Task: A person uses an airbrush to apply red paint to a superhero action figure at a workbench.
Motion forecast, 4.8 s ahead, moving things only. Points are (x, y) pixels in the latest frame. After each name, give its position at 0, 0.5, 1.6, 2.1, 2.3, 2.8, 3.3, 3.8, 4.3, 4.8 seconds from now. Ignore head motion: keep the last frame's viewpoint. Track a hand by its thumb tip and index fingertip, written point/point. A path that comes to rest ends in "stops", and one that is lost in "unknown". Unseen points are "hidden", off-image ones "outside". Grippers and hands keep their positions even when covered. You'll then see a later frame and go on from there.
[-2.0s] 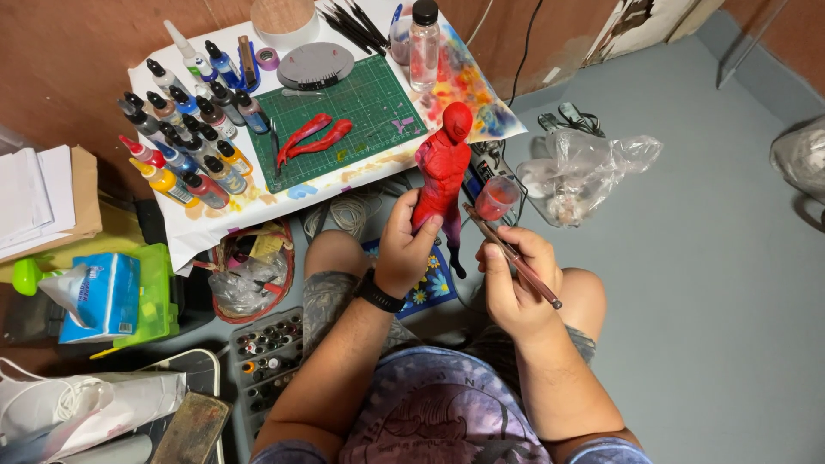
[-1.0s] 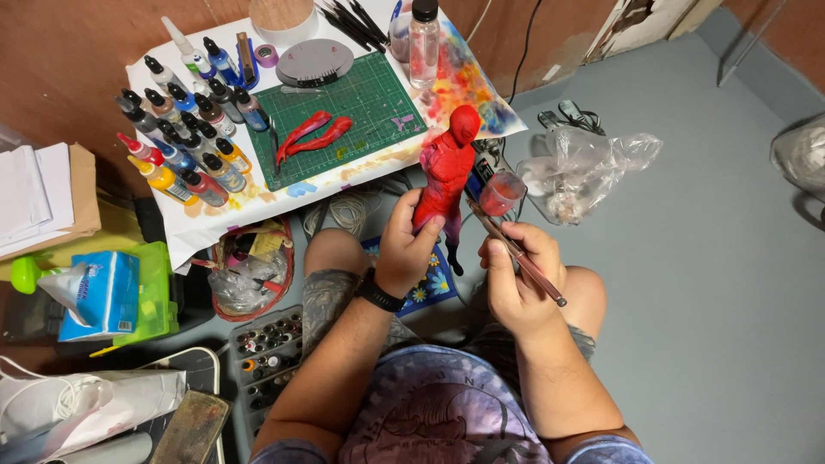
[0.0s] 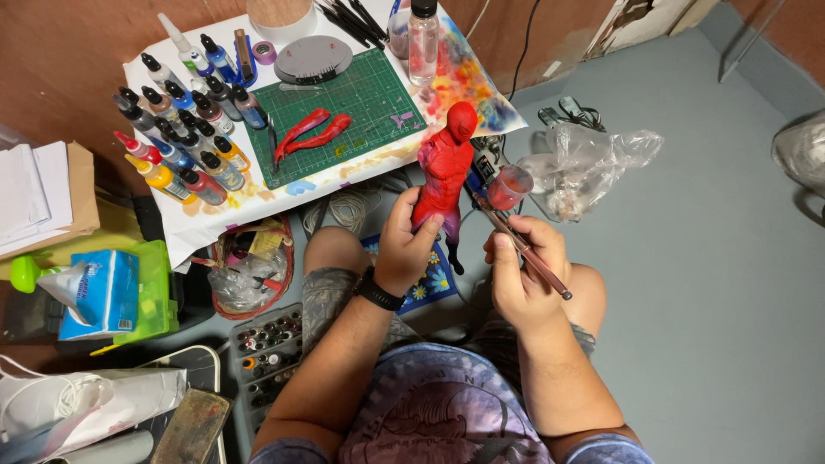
red superhero action figure: (443, 178) (440, 175) (440, 173) (440, 173) (441, 173) (440, 174) (438, 174) (438, 174) (432, 175) (411, 169)
airbrush with red paint cup: (518, 238) (511, 242) (504, 246) (507, 241) (507, 241) (507, 242) (499, 247) (499, 247) (517, 246) (550, 231)
left hand: (441, 213)/(430, 185) (438, 212)/(428, 185) (437, 210)/(428, 185) (438, 209)/(429, 184) (438, 209)/(428, 185) (437, 211)/(428, 185) (435, 210)/(427, 185) (435, 211)/(426, 185) (427, 205)/(421, 179) (415, 204)/(407, 164)
right hand: (504, 235)/(514, 223) (498, 240)/(508, 224) (491, 242)/(502, 231) (496, 240)/(505, 226) (495, 240)/(505, 228) (494, 240)/(505, 230) (488, 245)/(496, 230) (488, 245)/(497, 234) (502, 244)/(517, 225) (540, 229)/(551, 211)

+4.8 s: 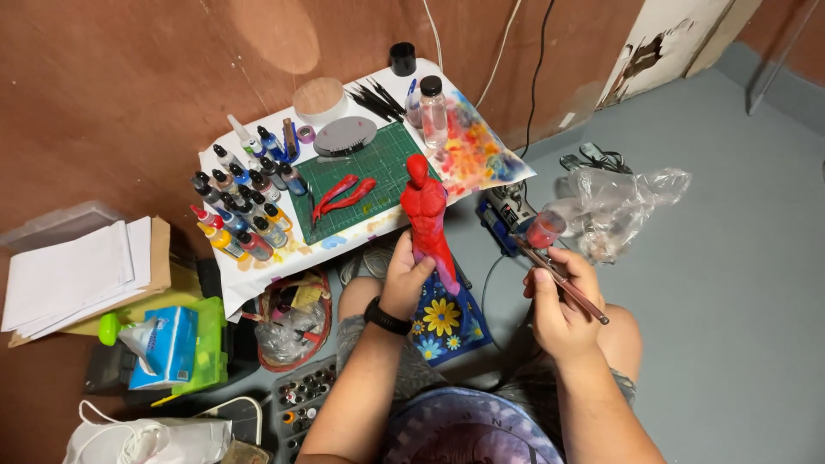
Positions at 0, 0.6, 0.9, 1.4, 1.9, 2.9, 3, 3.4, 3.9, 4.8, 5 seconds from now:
red superhero action figure: (427, 223) (435, 232) (434, 231) (440, 232) (441, 227) (464, 230) (466, 230) (467, 231) (444, 231) (475, 237) (472, 238)
airbrush with red paint cup: (554, 271) (555, 274) (553, 274) (553, 272) (556, 270) (557, 273) (560, 273) (579, 276) (580, 276) (531, 283) (528, 281)
left hand: (431, 253)/(423, 219) (433, 254)/(432, 224) (430, 253)/(432, 226) (434, 254)/(441, 234) (436, 251)/(443, 233) (463, 268)/(447, 246) (463, 269)/(448, 247) (453, 265)/(451, 243) (453, 269)/(440, 240) (485, 276)/(472, 242) (486, 281)/(459, 244)
right hand: (545, 269)/(553, 252) (542, 272)/(550, 255) (540, 272)/(548, 255) (541, 270)/(548, 253) (544, 268)/(551, 251) (548, 269)/(554, 254) (550, 270)/(558, 254) (566, 271)/(577, 253) (567, 272)/(577, 256) (516, 273)/(513, 256) (515, 271)/(512, 255)

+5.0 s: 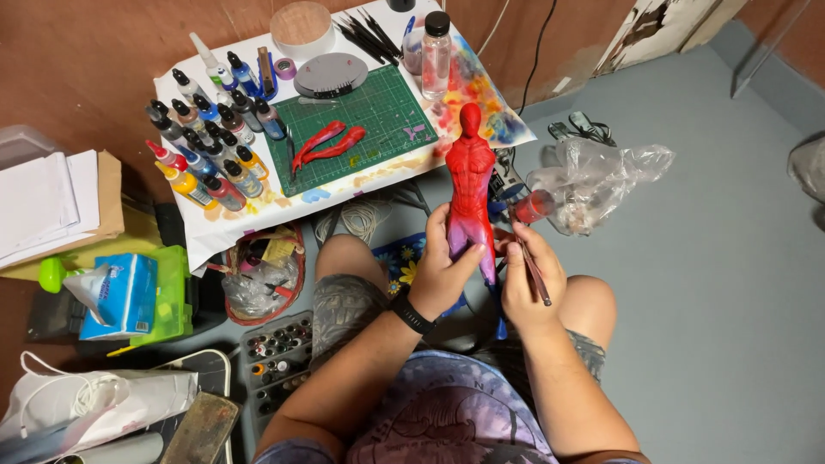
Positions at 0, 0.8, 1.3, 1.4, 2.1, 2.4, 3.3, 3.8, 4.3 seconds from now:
red superhero action figure: (469, 202) (465, 202) (451, 215) (451, 212) (463, 216) (466, 219) (469, 222) stops
airbrush with red paint cup: (527, 253) (515, 254) (539, 254) (544, 258) (559, 286) (542, 282) (557, 276) (539, 288) (544, 289)
left hand: (481, 249)/(454, 208) (491, 256)/(452, 204) (458, 252)/(474, 218) (462, 250)/(475, 218) (464, 244)/(459, 218) (469, 248)/(464, 217) (470, 254)/(467, 244) (474, 252)/(472, 224) (469, 249)/(467, 219)
right hand: (514, 241)/(513, 224) (503, 242)/(502, 225) (526, 249)/(537, 231) (529, 252)/(543, 233) (546, 282)/(562, 261) (530, 278)/(544, 261) (544, 272)/(559, 253) (521, 279)/(535, 261) (531, 281)/(544, 262)

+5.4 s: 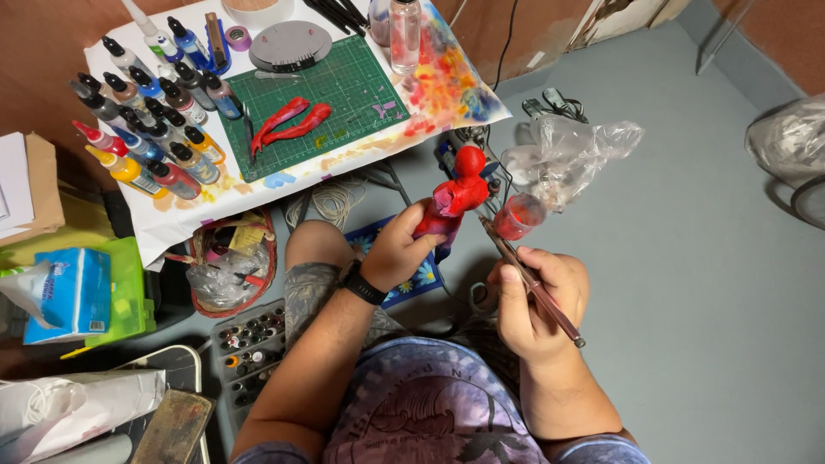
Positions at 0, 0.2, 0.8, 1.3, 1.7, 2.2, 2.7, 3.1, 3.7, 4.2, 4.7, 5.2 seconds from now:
red superhero action figure: (450, 204) (450, 204) (446, 210) (446, 210) (446, 208) (436, 197) (438, 197) (432, 188) stops
left hand: (448, 234)/(447, 209) (449, 234)/(447, 208) (447, 239)/(444, 210) (450, 240)/(447, 209) (447, 238)/(446, 208) (439, 231)/(442, 206) (440, 231)/(442, 213) (436, 224)/(437, 214) (442, 224)/(431, 192) stops
right hand: (504, 263)/(520, 249) (506, 264)/(521, 248) (517, 267)/(531, 251) (513, 268)/(530, 253) (513, 268)/(530, 251) (511, 259)/(523, 240) (509, 253)/(521, 233) (505, 252)/(515, 235) (506, 249)/(517, 234) (499, 255)/(509, 239) (490, 257)/(501, 243) (490, 256)/(502, 243)

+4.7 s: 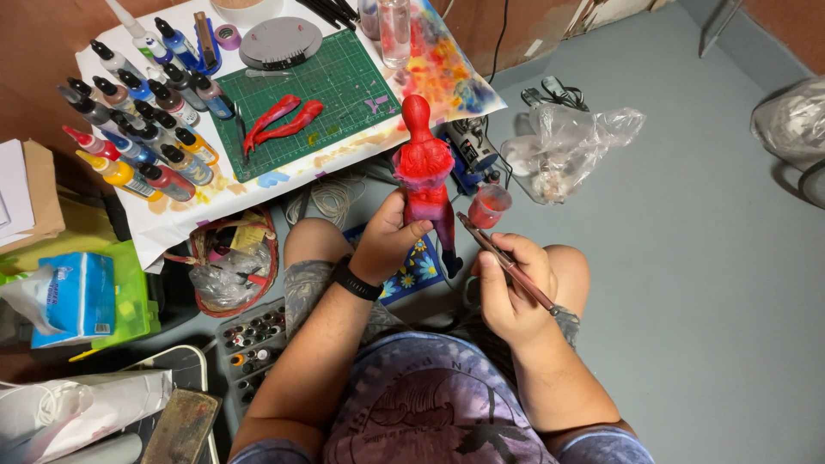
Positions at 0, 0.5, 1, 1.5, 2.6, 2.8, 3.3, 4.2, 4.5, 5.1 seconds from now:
red superhero action figure: (425, 184) (427, 184) (431, 178) (437, 177) (365, 157) (383, 159) (397, 131) (404, 134) stops
airbrush with red paint cup: (504, 260) (504, 260) (501, 258) (490, 258) (507, 247) (504, 249) (493, 246) (497, 254) stops
left hand: (431, 219)/(425, 181) (431, 220)/(427, 185) (433, 215)/(413, 194) (428, 217)/(411, 197) (348, 189)/(389, 173) (368, 185)/(395, 171) (386, 161)/(399, 134) (389, 164)/(407, 142) stops
right hand: (485, 252)/(495, 237) (484, 251)/(496, 237) (485, 248)/(494, 231) (476, 250)/(486, 236) (495, 243)/(503, 222) (490, 244)/(498, 222) (477, 238)/(485, 219) (477, 247)/(488, 232) stops

